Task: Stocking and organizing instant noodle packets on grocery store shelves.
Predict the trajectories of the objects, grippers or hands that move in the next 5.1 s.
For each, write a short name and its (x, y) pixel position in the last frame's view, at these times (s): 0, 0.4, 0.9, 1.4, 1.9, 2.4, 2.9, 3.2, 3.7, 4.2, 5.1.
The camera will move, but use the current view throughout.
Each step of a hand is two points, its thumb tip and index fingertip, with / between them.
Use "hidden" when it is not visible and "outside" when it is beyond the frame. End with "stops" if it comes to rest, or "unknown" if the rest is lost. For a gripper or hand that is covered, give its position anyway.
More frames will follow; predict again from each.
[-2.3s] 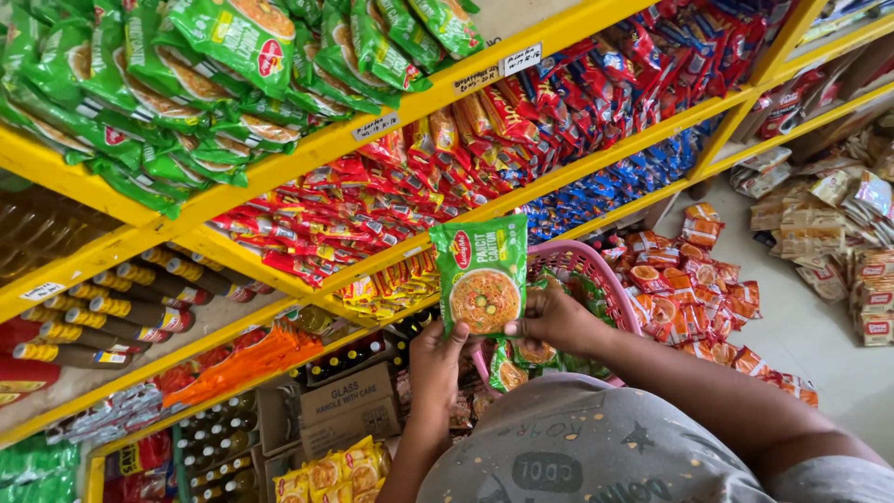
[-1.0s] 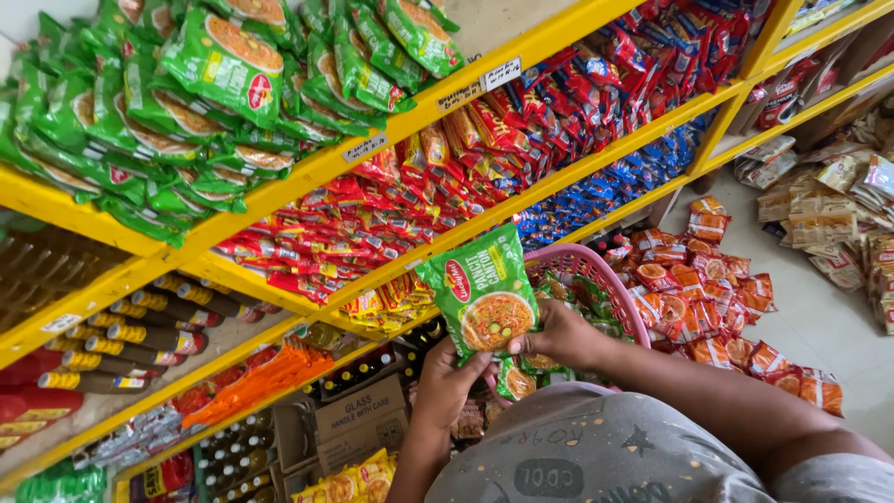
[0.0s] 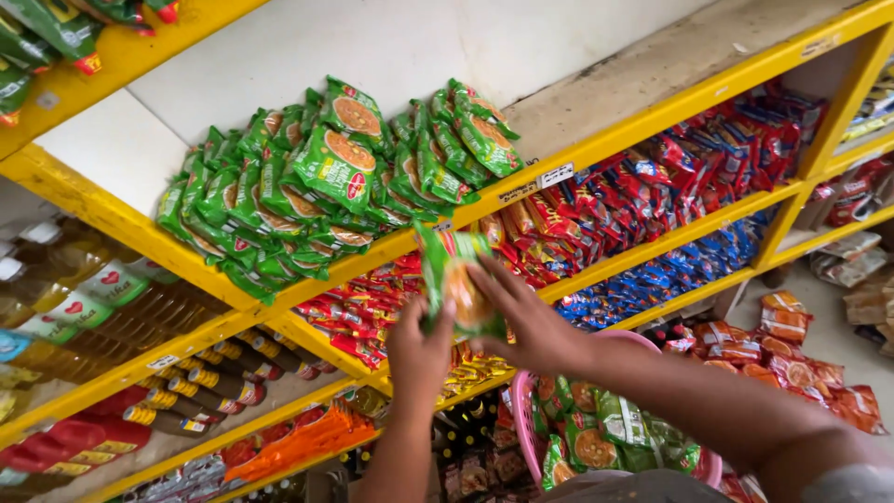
green pancit canton noodle packet: (458, 284) (351, 140) (351, 145) hidden hidden hidden hidden hidden hidden hidden hidden
green pancit canton noodle packet: (624, 423) (624, 423) (624, 423) (624, 423) (624, 423) (624, 423) (624, 423) (624, 423) (623, 454) (638, 430) (559, 442)
left hand: (447, 303)/(444, 316) (348, 168)/(333, 175) (331, 190)/(324, 169) (384, 254)/(381, 243) (525, 492)/(528, 486) outside (550, 500)/(552, 492) (544, 501)/(546, 493) (544, 486)/(549, 482) outside/(534, 502) (513, 423)/(523, 422)
right hand: (475, 344)/(473, 265) (366, 205)/(370, 140) (360, 203)/(356, 159) unknown

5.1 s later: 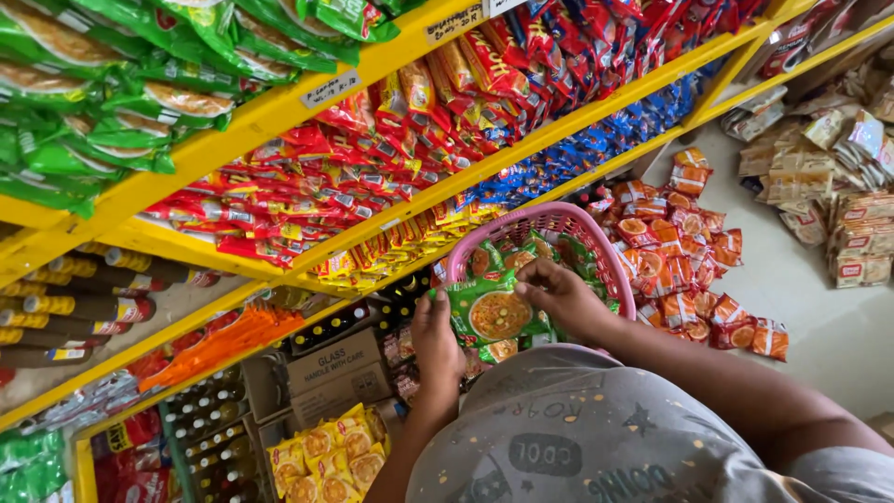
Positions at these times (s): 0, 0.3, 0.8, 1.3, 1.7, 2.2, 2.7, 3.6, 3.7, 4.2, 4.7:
green pancit canton noodle packet: (489, 310) (474, 312) (474, 325) (471, 330) (484, 315) (511, 294) (507, 292) (476, 274) (476, 262) (464, 253) (469, 244)
left hand: (441, 296)/(450, 292) (419, 295)/(433, 288) (412, 302)/(419, 296) (407, 309)/(412, 299) (411, 308)/(419, 312) (429, 305)/(449, 302) (458, 317)/(465, 314) (405, 280)/(417, 272) (398, 283)/(415, 276) (463, 290)/(465, 284) (459, 291)/(443, 260)
right hand: (520, 289)/(520, 286) (505, 300)/(510, 299) (509, 321)/(514, 312) (516, 335)/(515, 330) (522, 275)/(526, 288) (556, 242)/(550, 250) (551, 239)/(550, 247) (546, 239)/(528, 234) (544, 238)/(528, 234) (530, 257)/(522, 251) (500, 258)/(501, 218)

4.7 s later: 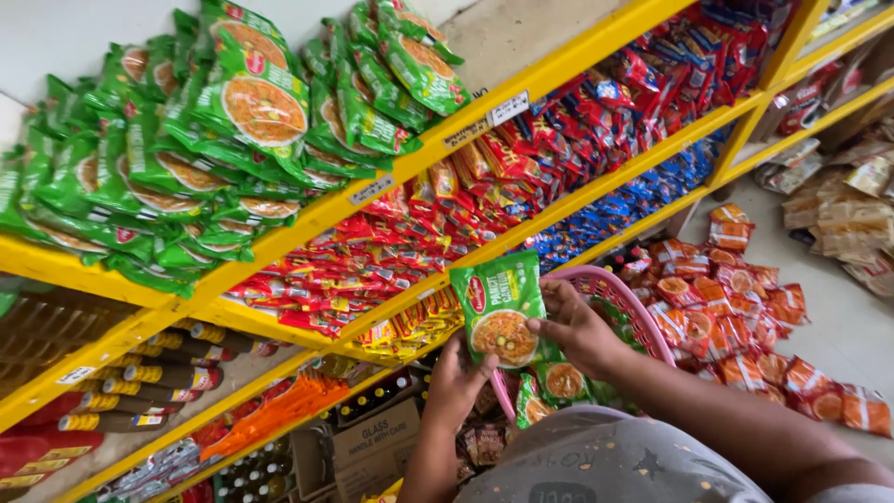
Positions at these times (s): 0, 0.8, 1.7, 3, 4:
green pancit canton noodle packet: (503, 312) (285, 37) hidden (290, 117) (290, 117)
green pancit canton noodle packet: hidden (553, 382) (553, 382) (535, 377) (537, 361)
left hand: (494, 353)/(480, 326) (286, 45)/(251, 3) (299, 108)/(305, 80) (502, 370)/(498, 354) (494, 361)/(497, 369)
right hand: (530, 322)/(529, 286) (339, 109)/(312, 32) (335, 128)/(320, 89) (543, 370)/(539, 350) (569, 313)/(568, 314)

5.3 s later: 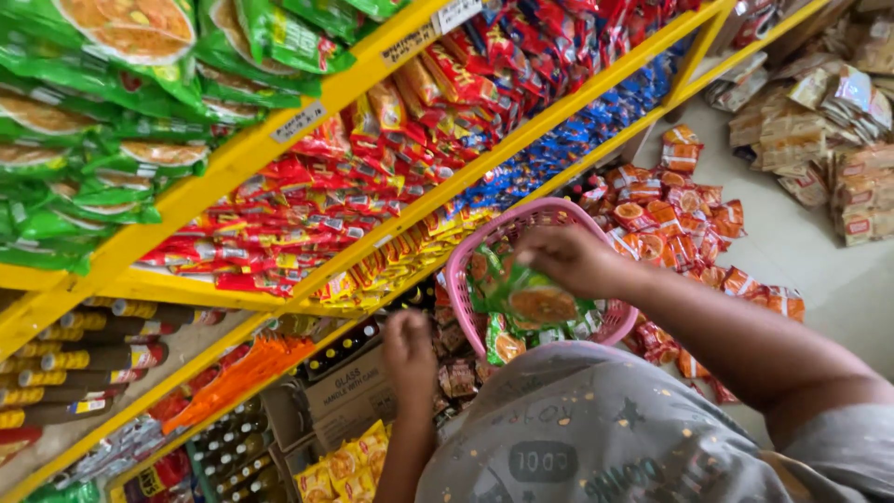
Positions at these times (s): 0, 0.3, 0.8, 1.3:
green pancit canton noodle packet: (527, 295) (514, 323) (485, 325) (471, 279)
left hand: (425, 317)/(427, 320) (509, 331)/(498, 312) (476, 320)/(471, 307) (446, 279)/(448, 269)
right hand: (525, 253)/(521, 257) (494, 275)/(493, 273) (510, 275)/(513, 269) (491, 276)/(482, 243)

